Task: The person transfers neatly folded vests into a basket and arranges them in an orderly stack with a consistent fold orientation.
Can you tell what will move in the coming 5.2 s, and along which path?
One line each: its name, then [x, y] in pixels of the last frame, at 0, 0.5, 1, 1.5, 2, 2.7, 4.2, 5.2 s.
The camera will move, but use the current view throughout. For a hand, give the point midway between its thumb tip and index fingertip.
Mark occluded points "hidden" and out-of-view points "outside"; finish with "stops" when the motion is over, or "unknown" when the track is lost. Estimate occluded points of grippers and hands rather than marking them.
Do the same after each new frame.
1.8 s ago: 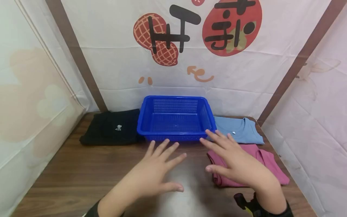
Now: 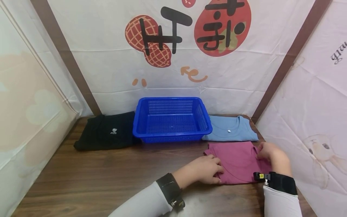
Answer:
folded pink vest: [241, 162] [240, 163] [237, 163] [232, 164] [225, 165] [217, 165] [196, 166] [181, 166]
left hand: [215, 177] [215, 176] [210, 176] [206, 176] [199, 177] [190, 178] [165, 178] [146, 178]

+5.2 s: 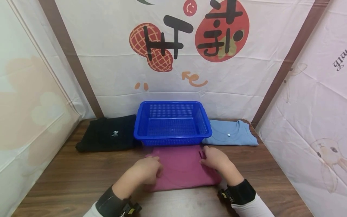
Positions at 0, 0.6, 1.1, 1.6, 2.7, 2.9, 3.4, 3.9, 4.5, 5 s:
folded pink vest: [181, 168] [174, 167] stops
left hand: [147, 179] [140, 177] [141, 175] [140, 154] [142, 163] [142, 162] [143, 163] [142, 164] [143, 161] [142, 160]
right hand: [195, 157] [189, 157] [189, 158] [195, 152] [191, 165] [191, 165] [191, 166] [190, 163] [192, 161] [193, 159]

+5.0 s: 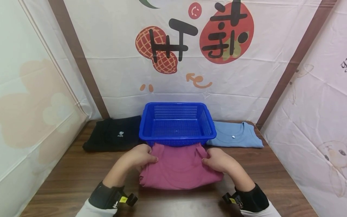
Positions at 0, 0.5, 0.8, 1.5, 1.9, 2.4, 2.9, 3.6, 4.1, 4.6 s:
folded pink vest: [179, 166] [180, 165] [180, 163] [179, 156] [180, 153] [179, 147] [180, 143] [179, 136] [179, 133] [179, 130]
left hand: [147, 160] [146, 159] [145, 158] [144, 151] [144, 148] [144, 142] [144, 137] [145, 132] [145, 129] [145, 125]
right hand: [197, 160] [199, 159] [200, 158] [201, 152] [201, 149] [201, 142] [200, 139] [198, 132] [198, 130] [198, 126]

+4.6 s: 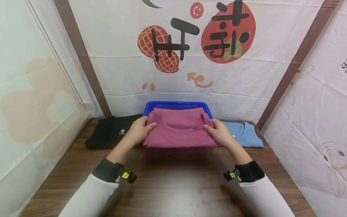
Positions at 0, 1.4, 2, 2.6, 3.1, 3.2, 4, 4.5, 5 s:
folded pink vest: [180, 128] [180, 118] [181, 116] [180, 115] [179, 116] [179, 116] [178, 119] stops
left hand: [146, 124] [148, 114] [148, 113] [148, 112] [148, 113] [148, 113] [149, 114] stops
right hand: [198, 125] [199, 116] [198, 114] [197, 114] [195, 114] [195, 114] [194, 117] stops

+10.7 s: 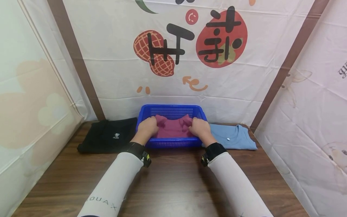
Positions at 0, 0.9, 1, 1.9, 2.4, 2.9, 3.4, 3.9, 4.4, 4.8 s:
left hand: [148, 124] [148, 128] [148, 128] [147, 122] [147, 119] [148, 115] [143, 112] [147, 114] [152, 111] [181, 120]
right hand: [184, 127] [185, 130] [185, 130] [184, 126] [185, 121] [185, 116] [189, 113] [191, 112] [198, 109] [216, 115]

